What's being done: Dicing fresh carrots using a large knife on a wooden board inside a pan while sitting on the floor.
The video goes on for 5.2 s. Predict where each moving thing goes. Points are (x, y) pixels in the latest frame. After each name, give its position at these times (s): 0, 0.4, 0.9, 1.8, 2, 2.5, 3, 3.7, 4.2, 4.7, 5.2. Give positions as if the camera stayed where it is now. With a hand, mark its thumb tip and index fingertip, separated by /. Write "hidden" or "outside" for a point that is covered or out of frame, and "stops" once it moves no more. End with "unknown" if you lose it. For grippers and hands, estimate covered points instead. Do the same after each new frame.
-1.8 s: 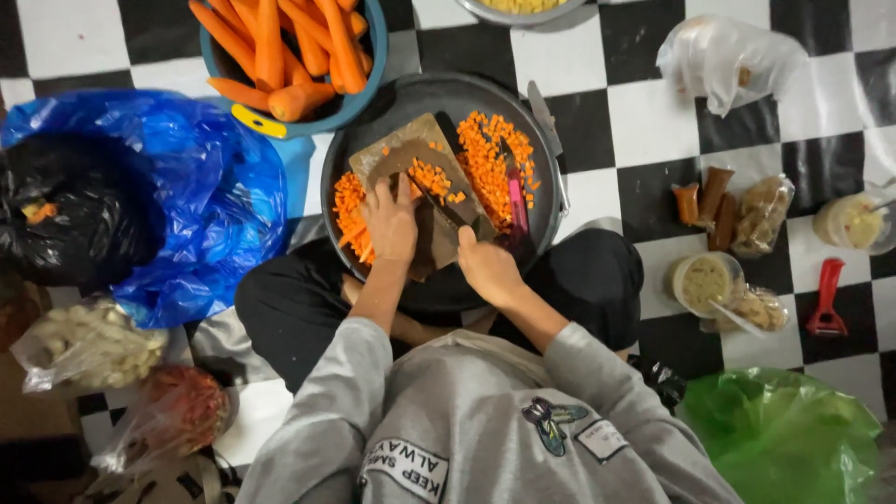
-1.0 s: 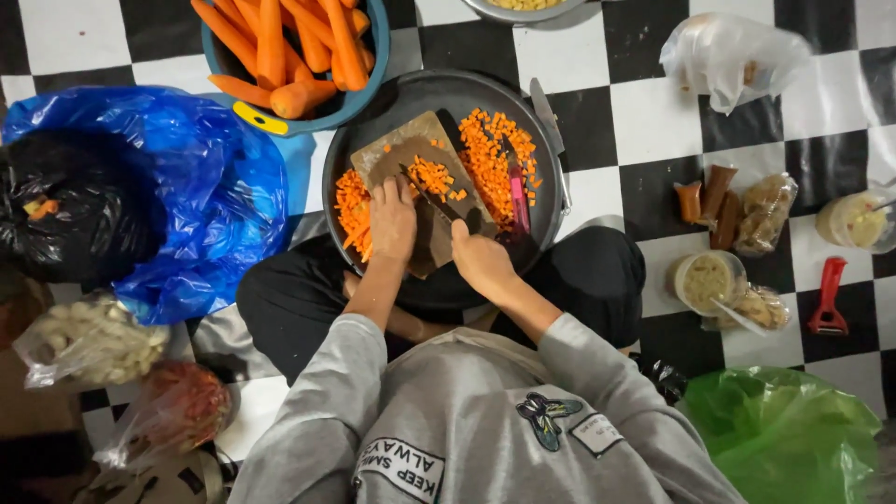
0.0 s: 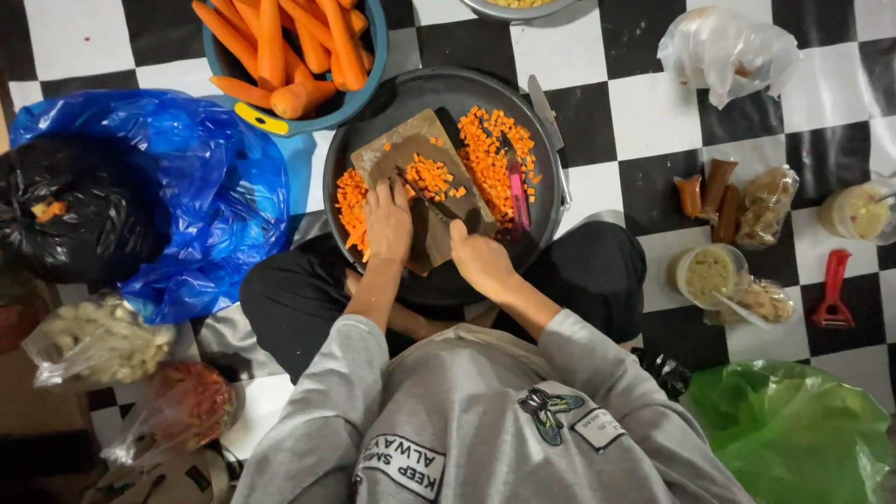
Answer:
large kitchen knife: (437, 206) (444, 222) (432, 209) (442, 222) (433, 215) (440, 225) (438, 218) (431, 215) (441, 222) (432, 219) (438, 232)
left hand: (398, 198)/(396, 176) (417, 204)/(395, 181) (396, 202)/(394, 179) (398, 205)/(389, 192) (391, 205)/(388, 192) (394, 207)/(386, 197) (394, 185)/(385, 180) (390, 204)/(386, 200) (393, 204)/(387, 197) (391, 198)/(386, 191) (387, 210)/(385, 205)
right hand: (452, 226)/(463, 248) (465, 261)/(475, 258) (449, 217)/(455, 258) (459, 255)/(471, 264) (447, 228)/(460, 268) (461, 269)/(469, 262) (457, 252)/(467, 260) (442, 235)/(453, 249) (459, 267)/(462, 262) (443, 227)/(453, 264) (454, 269)/(459, 266)

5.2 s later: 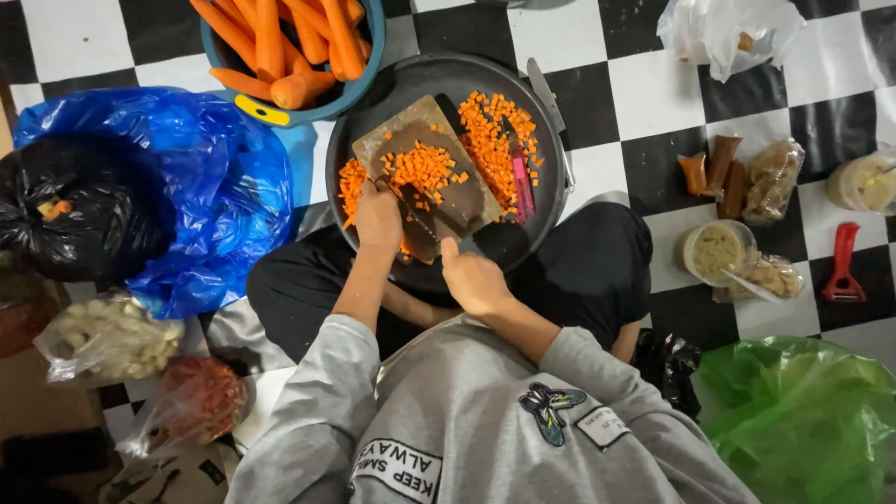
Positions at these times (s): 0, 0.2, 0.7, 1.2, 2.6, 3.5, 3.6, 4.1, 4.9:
large kitchen knife: (431, 224) (421, 216) (453, 201) (458, 215) (500, 148) (457, 222) (456, 220) stops
left hand: (382, 201)/(379, 196) (380, 197)/(376, 188) (407, 204)/(396, 185) (410, 201)/(403, 183) (411, 201)/(410, 196) (419, 196)/(410, 187) (414, 193)/(405, 190) (412, 201)/(405, 198) (409, 194)/(407, 196)
right hand: (448, 262)/(454, 259) (429, 229)/(446, 256) (479, 246)/(483, 245) (481, 259)/(486, 254) (505, 197)/(515, 184) (479, 259)/(492, 253) (482, 256)/(492, 255) (483, 247)/(491, 250) (478, 250)/(484, 247)

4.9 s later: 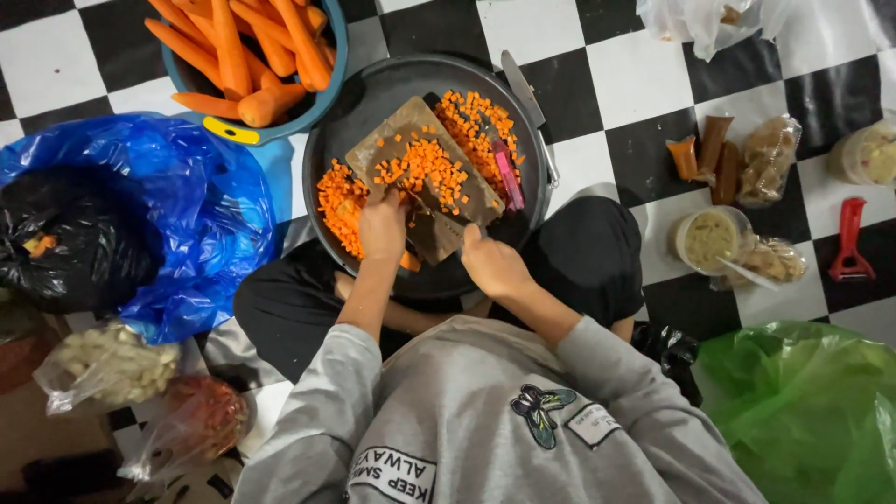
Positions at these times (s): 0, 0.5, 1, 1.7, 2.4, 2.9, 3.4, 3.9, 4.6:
large kitchen knife: (444, 217) (440, 215) (440, 218) (443, 218) (462, 212) (464, 219) (459, 221) stops
bunch of carrot strips: (400, 200) hidden hidden hidden hidden (414, 201) (419, 202) (417, 203) (419, 209)
left hand: (397, 199)/(395, 201) (392, 201)/(392, 199) (396, 203)/(388, 194) (392, 210)/(387, 204) (410, 214)/(407, 221) (415, 204)/(412, 189) (411, 202)/(412, 199) stops
right hand: (470, 250)/(477, 246) (468, 248)/(471, 240) (466, 250)/(472, 242) (465, 253)/(473, 248) (481, 251)/(493, 245) (488, 254)/(496, 252) (479, 251)/(490, 252) (478, 250)/(487, 246) (478, 257)/(489, 260)

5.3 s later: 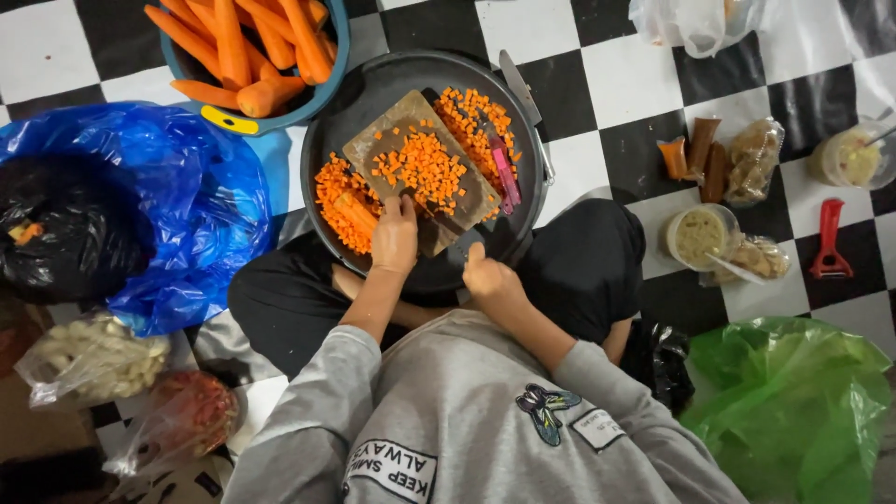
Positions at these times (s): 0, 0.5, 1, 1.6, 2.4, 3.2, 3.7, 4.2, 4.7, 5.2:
left hand: (405, 207)/(406, 196) (404, 208)/(406, 195) (403, 209)/(403, 201) (404, 209)/(403, 220) (407, 208)/(406, 213) (407, 206)/(407, 191) (404, 201)/(403, 217) (401, 204)/(406, 215) (398, 207)/(402, 208) (397, 209)/(401, 207)

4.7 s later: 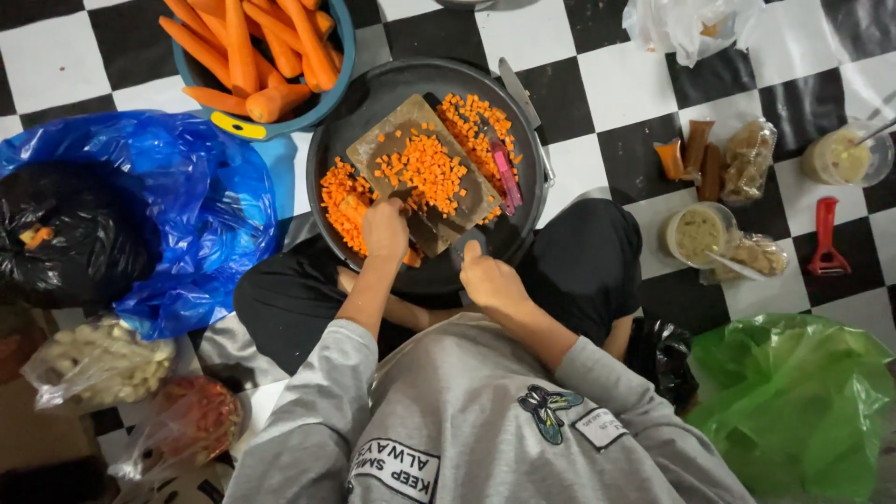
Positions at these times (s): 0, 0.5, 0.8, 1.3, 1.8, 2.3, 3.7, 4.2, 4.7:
large kitchen knife: (444, 227) (441, 232) (440, 231) (441, 234) (440, 218) (417, 203) (440, 193) (417, 183) (432, 205)
long carrot slab: (354, 211) (354, 211) (354, 211) (354, 211) (345, 210) (373, 222) (407, 197) stops
left hand: (397, 211)/(401, 212) (397, 214)/(400, 211) (396, 215)/(402, 216) (398, 214)/(400, 213) (372, 228)/(375, 223) (386, 230)/(390, 222) (399, 188)/(383, 157) (404, 195)/(396, 167) (396, 190)/(383, 163)
right hand: (468, 267)/(476, 262) (467, 272)/(474, 259) (466, 272)/(473, 264) (464, 270)/(472, 263) (462, 259)/(475, 253) (442, 243)/(455, 231) (459, 237)/(470, 226) (451, 222)/(459, 207) (474, 261)/(481, 254)

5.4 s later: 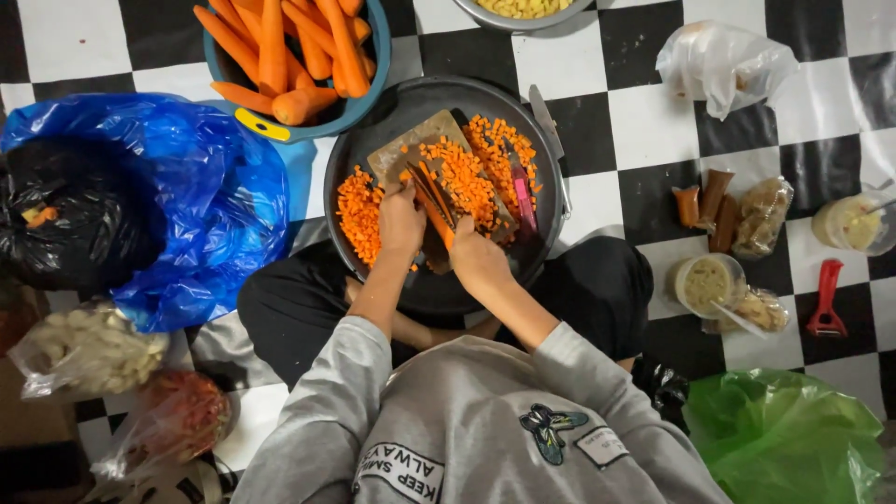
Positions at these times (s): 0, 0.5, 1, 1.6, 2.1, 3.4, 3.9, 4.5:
large kitchen knife: (440, 200) (455, 230) (487, 279) (436, 204) (451, 237) (490, 274) (468, 218) (468, 215)
left hand: (420, 204)/(411, 180) (420, 198)/(407, 174) (413, 192)/(408, 177) (410, 197)/(416, 195) (410, 196)/(415, 199) (435, 197)/(403, 189) (428, 221)/(423, 202) (432, 220)/(426, 205)
right hand: (463, 241)/(468, 234) (499, 284)/(495, 267) (528, 324)/(528, 321) (457, 239)/(470, 224) (483, 276)/(489, 275) (518, 332)/(520, 329) (491, 259)/(505, 250) (492, 254)/(503, 252)

